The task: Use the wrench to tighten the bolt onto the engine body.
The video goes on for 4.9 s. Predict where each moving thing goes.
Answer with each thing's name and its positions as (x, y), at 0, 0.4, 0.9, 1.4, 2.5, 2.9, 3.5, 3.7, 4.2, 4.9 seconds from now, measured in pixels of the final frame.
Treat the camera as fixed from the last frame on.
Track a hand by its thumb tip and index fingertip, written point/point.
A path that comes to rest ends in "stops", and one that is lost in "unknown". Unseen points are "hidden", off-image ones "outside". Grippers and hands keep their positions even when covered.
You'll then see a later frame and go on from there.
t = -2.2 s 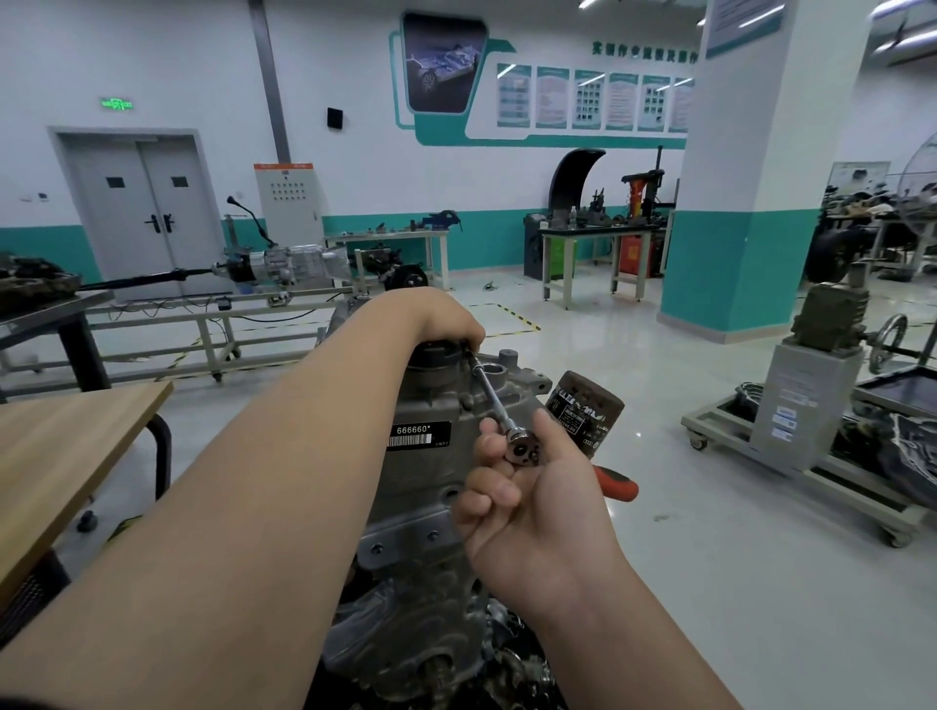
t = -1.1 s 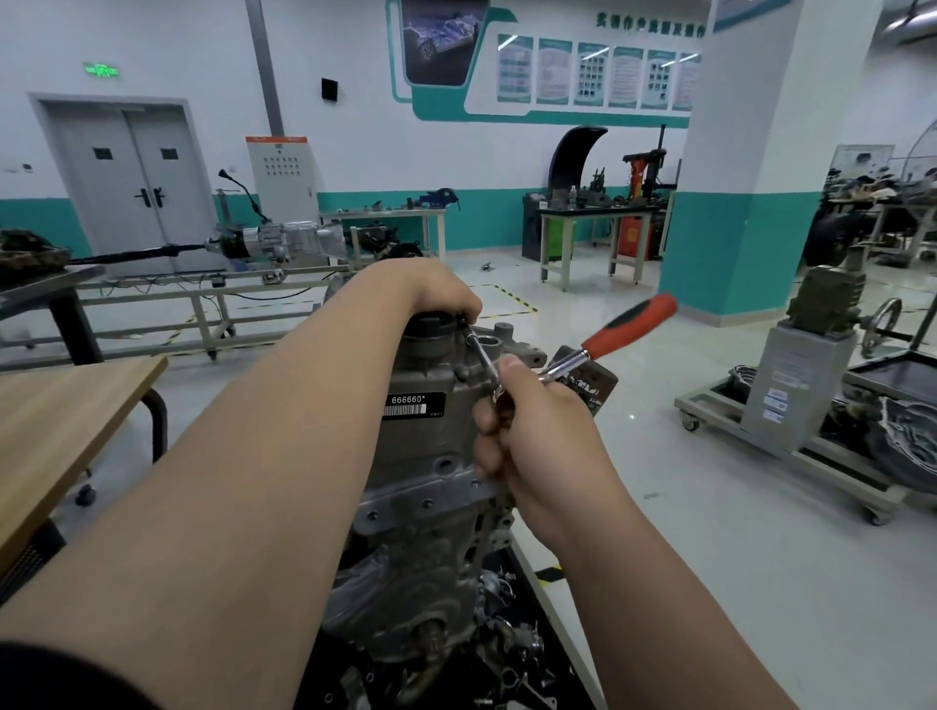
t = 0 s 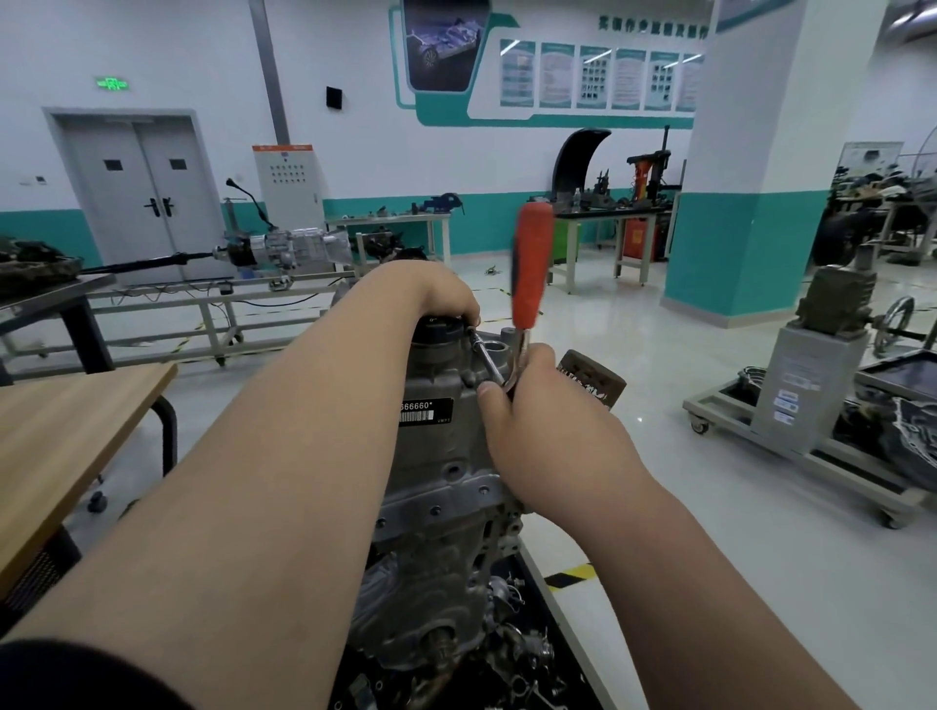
red-handled ratchet wrench: (524, 322) (567, 335) (609, 445) (599, 391) (596, 388) (593, 415) (481, 329) (514, 322) (595, 416) (537, 325)
right hand: (484, 370)/(512, 370) (499, 362)/(496, 375) (539, 378)/(503, 393) (520, 372)/(505, 400) (518, 369)/(503, 400) (532, 376)/(504, 391) (477, 375)/(502, 358) (480, 370)/(499, 367) (532, 367)/(506, 387) (486, 369)/(513, 358)

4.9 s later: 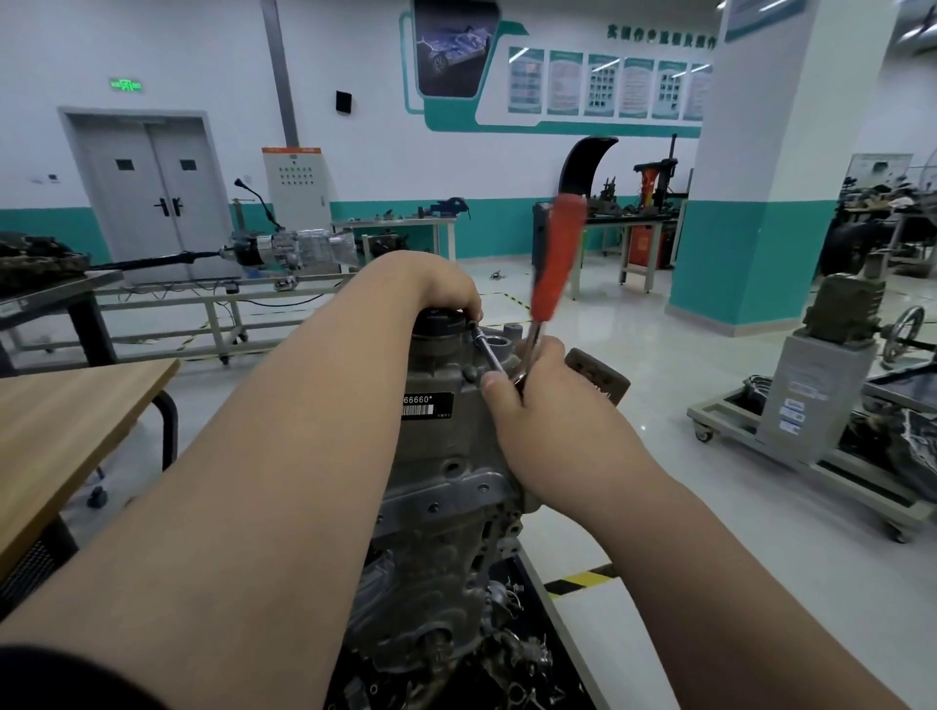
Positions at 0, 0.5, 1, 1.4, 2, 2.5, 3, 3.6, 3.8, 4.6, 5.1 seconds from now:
red-handled ratchet wrench: (540, 318) (591, 355) (603, 418) (586, 340) (599, 400) (598, 398) (482, 318) (584, 420) (586, 441) (534, 283) (577, 325)
right hand: (487, 361)/(515, 351) (509, 358)/(495, 380) (532, 368)/(499, 400) (504, 358)/(498, 400) (535, 361)/(503, 381) (529, 367)/(495, 409) (449, 365)/(487, 368) (524, 358)/(483, 378) (525, 362)/(479, 384) (481, 333)/(493, 365) (497, 345)/(484, 367)

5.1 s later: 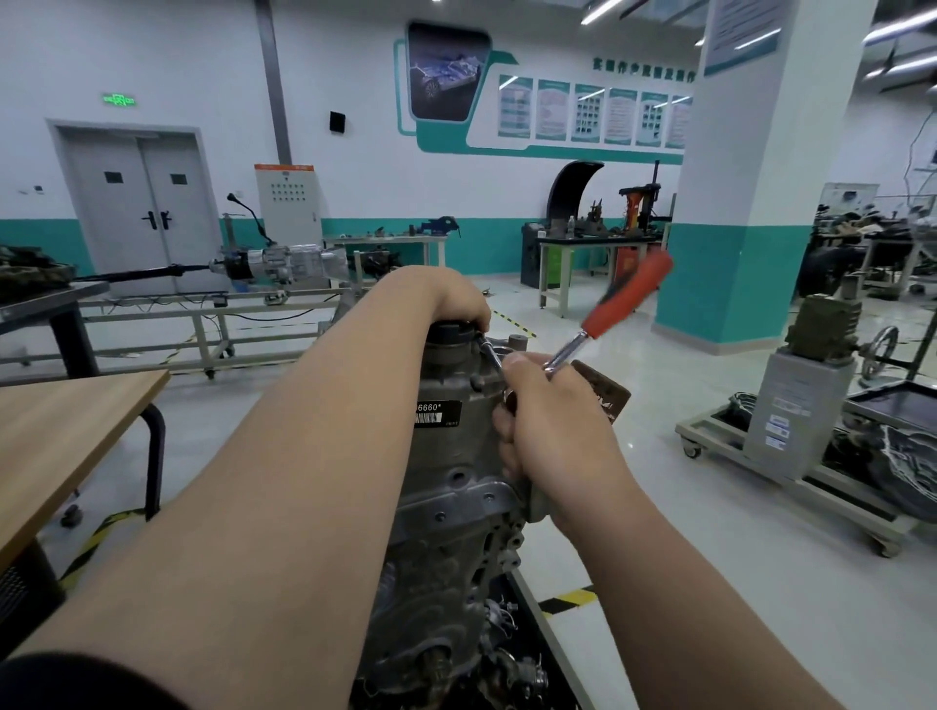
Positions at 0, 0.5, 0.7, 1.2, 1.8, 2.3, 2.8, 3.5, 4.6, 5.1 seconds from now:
red-handled ratchet wrench: (587, 334) (611, 427) (608, 395) (509, 303) (622, 427) (605, 433) (511, 319) (604, 440) (514, 319) (605, 432)
right hand: (509, 353)/(496, 374) (546, 367)/(516, 387) (539, 356)/(511, 390) (489, 352)/(514, 355) (563, 372)/(537, 397) (540, 377)/(507, 405) (488, 361)/(519, 352) (530, 370)/(497, 388) (478, 359)/(493, 359) (532, 362)/(497, 378)

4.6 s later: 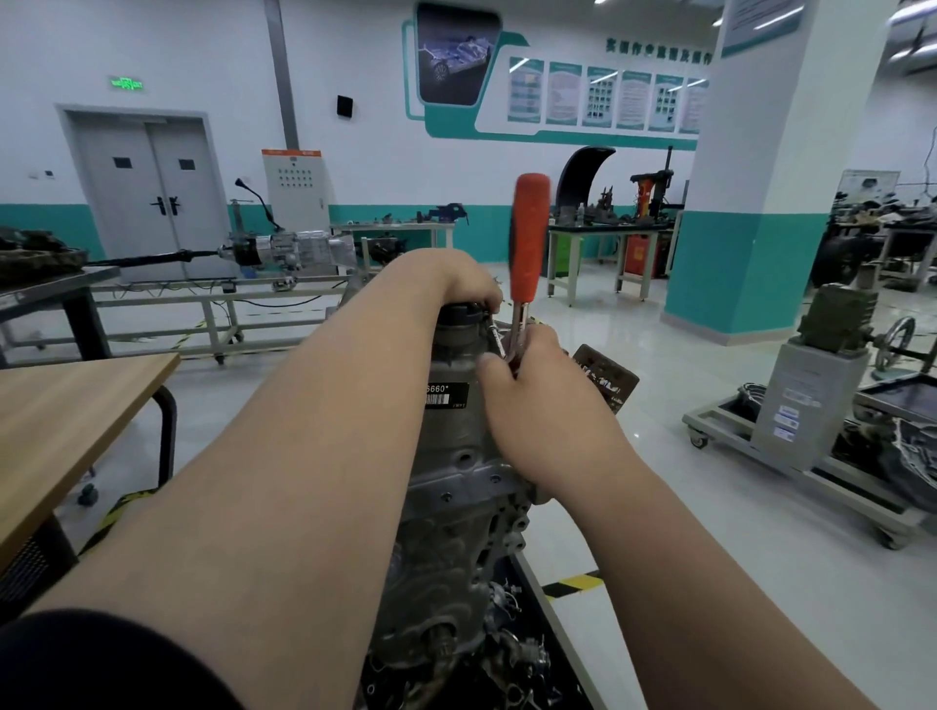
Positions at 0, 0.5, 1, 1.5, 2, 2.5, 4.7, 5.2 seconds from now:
red-handled ratchet wrench: (523, 300) (613, 413) (594, 330) (548, 306) (544, 395) (611, 363) (588, 308) (617, 407)
right hand: (486, 340)/(501, 340) (540, 343)/(505, 359) (513, 349)/(507, 387) (488, 339)/(498, 357) (553, 365)/(525, 375) (536, 334)/(510, 372) (517, 329)/(505, 346) (543, 350)/(508, 372)

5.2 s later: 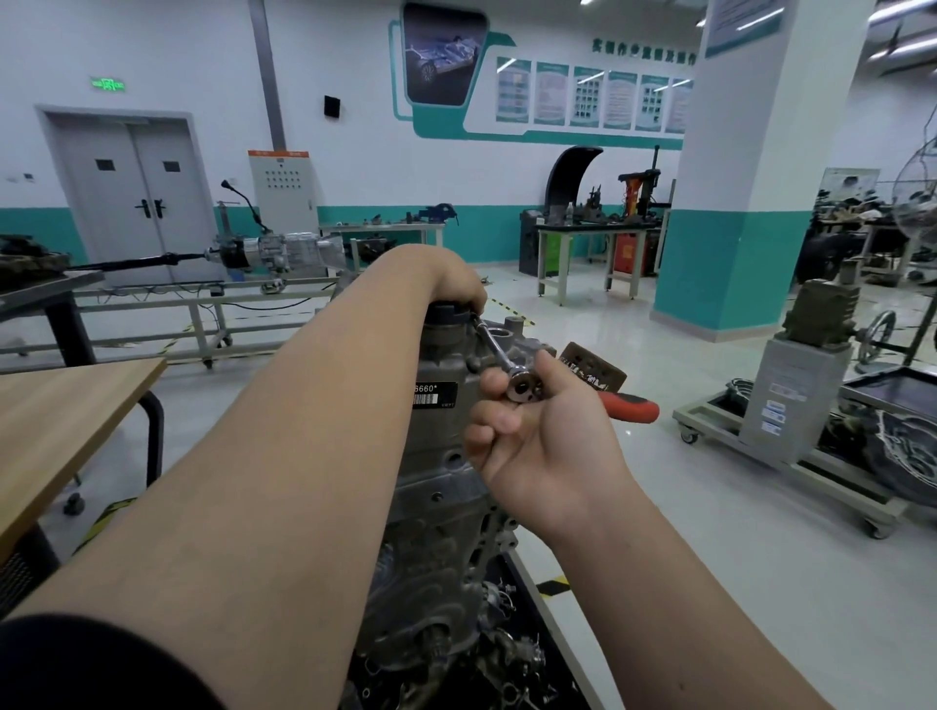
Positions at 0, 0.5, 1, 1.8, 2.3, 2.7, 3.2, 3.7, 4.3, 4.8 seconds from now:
red-handled ratchet wrench: (603, 403) (581, 319) (528, 299) (598, 412) (586, 321) (509, 305) (597, 425) (596, 385) (498, 296) (554, 362)
right hand: (530, 348)/(496, 369) (505, 341)/(498, 373) (485, 339)/(493, 350) (529, 355)/(499, 375) (505, 338)/(505, 389) (487, 342)/(511, 341) (530, 351)/(495, 369) (533, 350)/(502, 377) (481, 336)/(502, 345) (566, 332)/(533, 342)

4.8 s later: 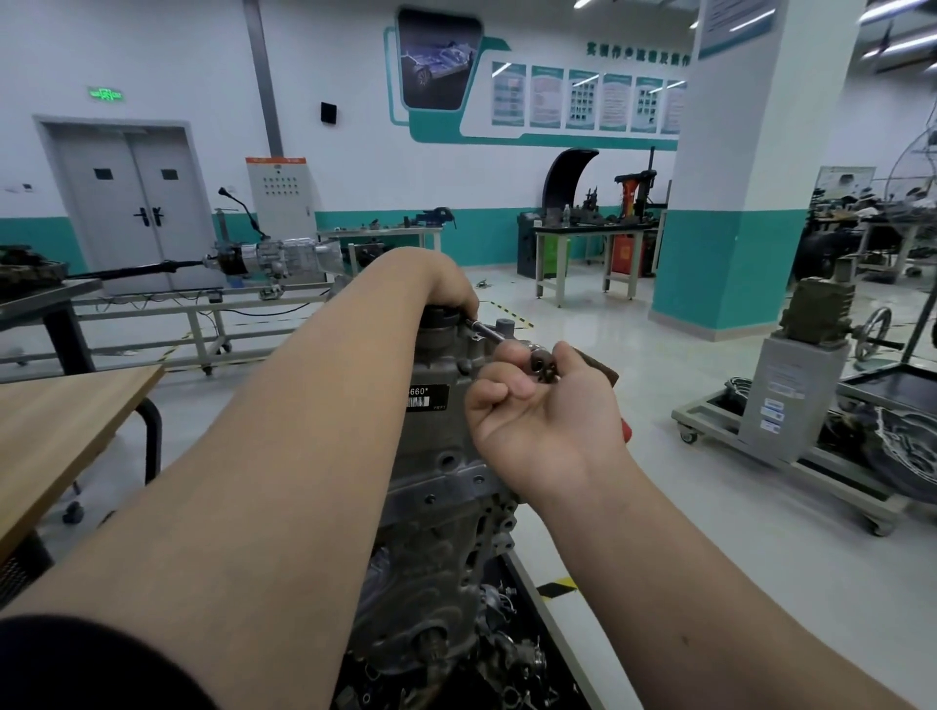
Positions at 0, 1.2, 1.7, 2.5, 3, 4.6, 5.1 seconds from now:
red-handled ratchet wrench: (542, 363) (512, 288) (584, 423) (557, 291) (488, 295) (499, 294) (516, 392)
right hand: (553, 333)/(519, 344) (468, 329)/(476, 347) (518, 341)/(486, 351) (476, 312)/(472, 363) (467, 337)/(481, 345) (477, 329)/(485, 338) (519, 371)/(495, 374)

